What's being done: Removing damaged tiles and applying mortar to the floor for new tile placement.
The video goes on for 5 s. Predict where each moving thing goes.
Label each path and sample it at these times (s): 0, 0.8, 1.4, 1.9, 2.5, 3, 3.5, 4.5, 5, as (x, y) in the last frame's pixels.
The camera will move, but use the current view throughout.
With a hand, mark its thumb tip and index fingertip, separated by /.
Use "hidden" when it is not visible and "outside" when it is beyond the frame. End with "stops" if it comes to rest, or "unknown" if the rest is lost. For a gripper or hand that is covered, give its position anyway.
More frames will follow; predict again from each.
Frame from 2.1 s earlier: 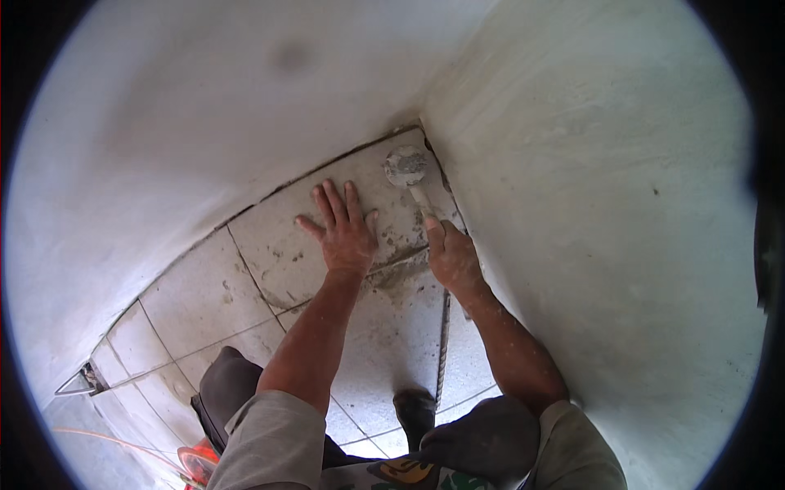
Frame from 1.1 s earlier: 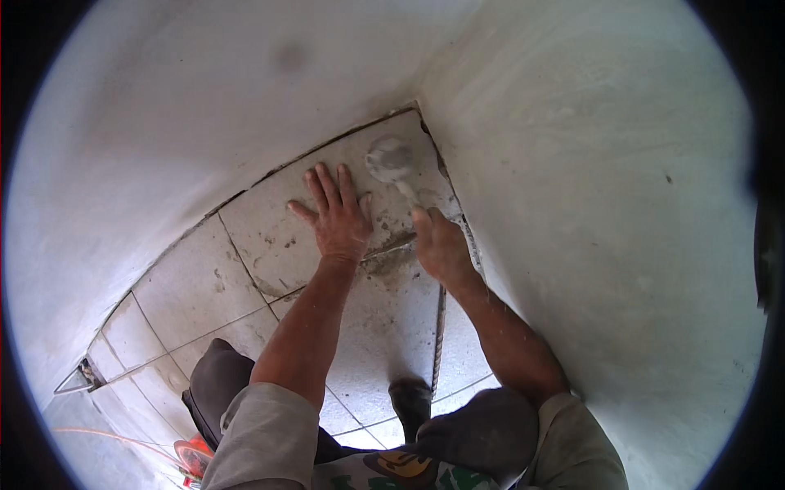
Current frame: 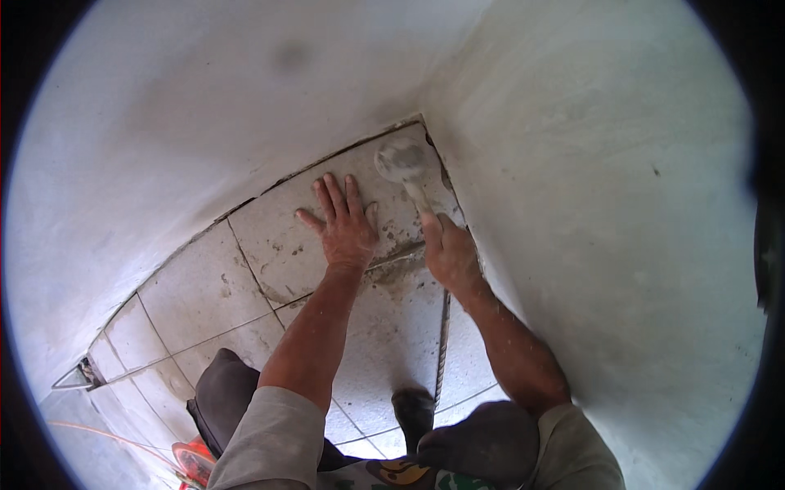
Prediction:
mortar-covered rubber mallet: (411, 180) (430, 175) (382, 218) (355, 232) (351, 205) (343, 221) (359, 213) (368, 209) (397, 195)
right hand: (421, 226)/(428, 226) (442, 216)/(440, 221) (396, 264)/(398, 255) (383, 263)/(379, 247) (372, 246)/(369, 232) (368, 255)/(369, 242) (386, 250)/(383, 237) (392, 262)/(398, 253) (401, 256)/(399, 247)

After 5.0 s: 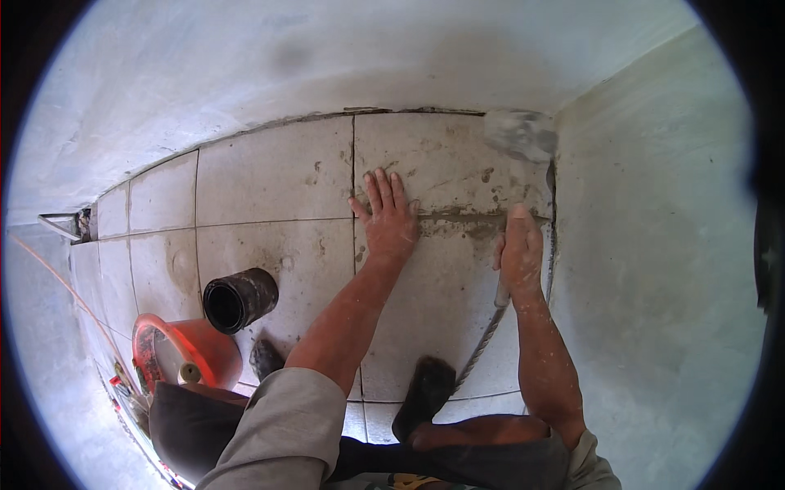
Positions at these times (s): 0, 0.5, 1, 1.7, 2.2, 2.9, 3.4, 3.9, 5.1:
mortar-covered rubber mallet: (520, 170) (491, 184) (477, 156) (487, 176) (488, 164) (485, 163) (468, 175) (526, 179) (506, 203)
right hand: (503, 222)/(501, 215) (498, 222)/(503, 218) (476, 218)/(480, 201) (493, 217)/(497, 202) (487, 215)/(493, 206) (499, 205)/(502, 194) (488, 214)/(489, 199) (519, 225)/(506, 249) (502, 259)/(504, 253)

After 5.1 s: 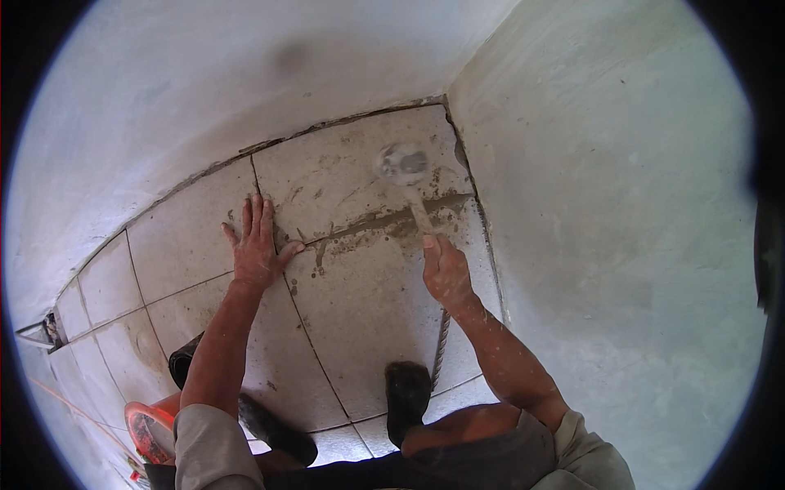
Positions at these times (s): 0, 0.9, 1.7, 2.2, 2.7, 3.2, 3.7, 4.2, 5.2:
mortar-covered rubber mallet: (411, 192) (392, 198) (381, 200) (387, 185) (377, 174) (355, 189) (396, 179) (406, 180) (407, 173)
right hand: (424, 248)/(425, 241) (412, 244)/(418, 239) (402, 245)/(412, 247) (406, 237)/(412, 239) (403, 227)/(409, 223) (395, 240)/(394, 232) (416, 228)/(420, 228) (424, 227)/(427, 224) (427, 226)/(432, 224)

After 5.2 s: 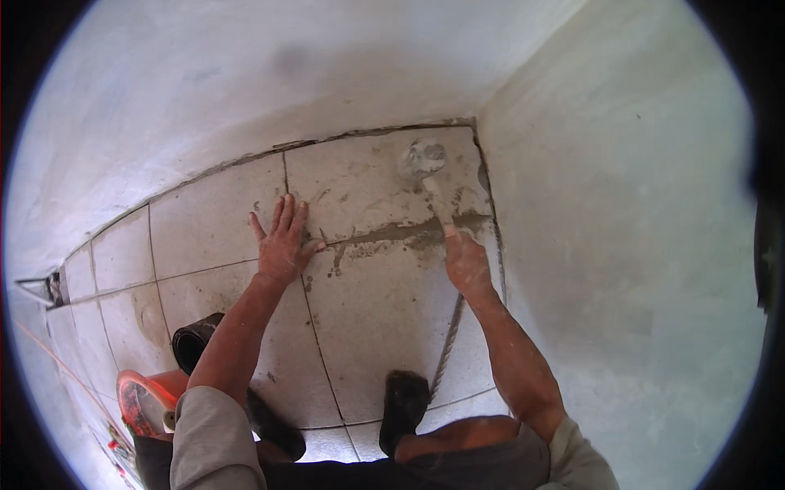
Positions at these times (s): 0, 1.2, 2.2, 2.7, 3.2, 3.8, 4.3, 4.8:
mortar-covered rubber mallet: (432, 186) (407, 204) (373, 226) (353, 247) (350, 246) (421, 215) (395, 223) (452, 209)
left hand: (320, 241)/(302, 199) (303, 241)/(302, 200) (303, 240)/(302, 202) (301, 245)/(298, 203) (301, 249)/(301, 207) (300, 242)/(294, 201) (285, 248)/(258, 215) (303, 242)/(256, 212)
right hand: (445, 240)/(450, 239) (423, 248)/(436, 251) (398, 264)/(415, 266) (385, 276)/(404, 278) (385, 281)/(402, 286) (434, 271)/(436, 266) (422, 273)/(426, 271) (450, 259)/(444, 270)

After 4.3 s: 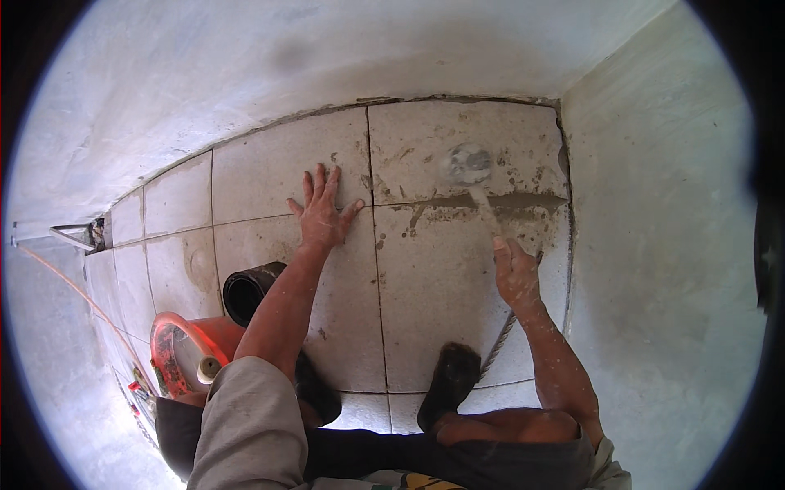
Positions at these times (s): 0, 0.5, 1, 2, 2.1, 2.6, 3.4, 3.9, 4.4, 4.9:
mortar-covered rubber mallet: (477, 194) (534, 188) (532, 180) (576, 207) (570, 205) (554, 200) (548, 191) (552, 187) (544, 187) (560, 179)
left hand: (360, 205)/(336, 168) (380, 202)/(334, 166) unknown
right hand: (498, 248)/(501, 247) (527, 238)/(518, 249) (534, 223)/(520, 253) (565, 254)/(557, 263) (563, 252)/(554, 262) (547, 257)/(551, 253) (546, 244)/(543, 247) (540, 241)/(536, 249) (540, 238)/(535, 240) (553, 232)/(535, 245)

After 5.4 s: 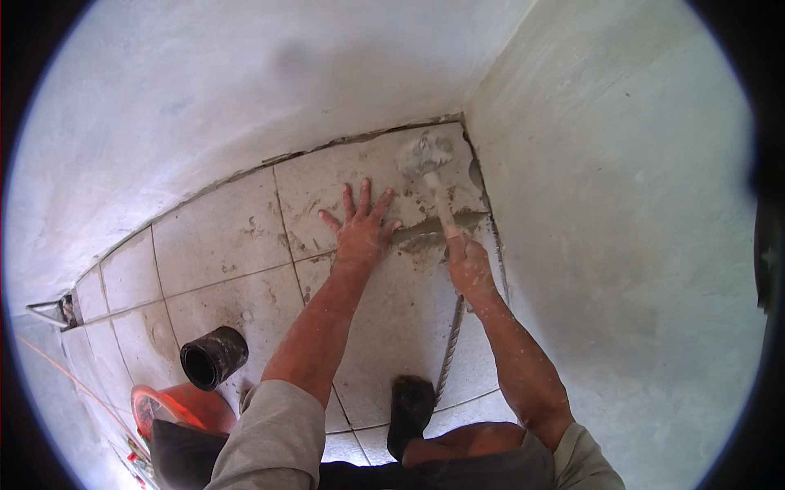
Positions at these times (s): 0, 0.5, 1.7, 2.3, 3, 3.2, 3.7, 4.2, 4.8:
mortar-covered rubber mallet: (434, 184) (430, 167) (377, 148) (335, 174) (477, 69) (634, 76) (521, 34) (451, 160) (424, 190)
left hand: (397, 221)/(389, 187) (399, 219)/(359, 181) (404, 221)/(362, 189) (388, 217)/(360, 189) (341, 242)/(321, 215) (337, 244)/(314, 218) (337, 245)/(320, 218) (343, 247)/(328, 216) (334, 246)/(321, 220)
right hand: (455, 234)/(454, 233) (448, 234)/(448, 221) (407, 197)/(424, 196) (376, 204)/(395, 201) (481, 176)/(460, 203) (554, 179)/(500, 176) (504, 182)/(489, 194) (444, 244)/(448, 238) (437, 262)/(441, 271)

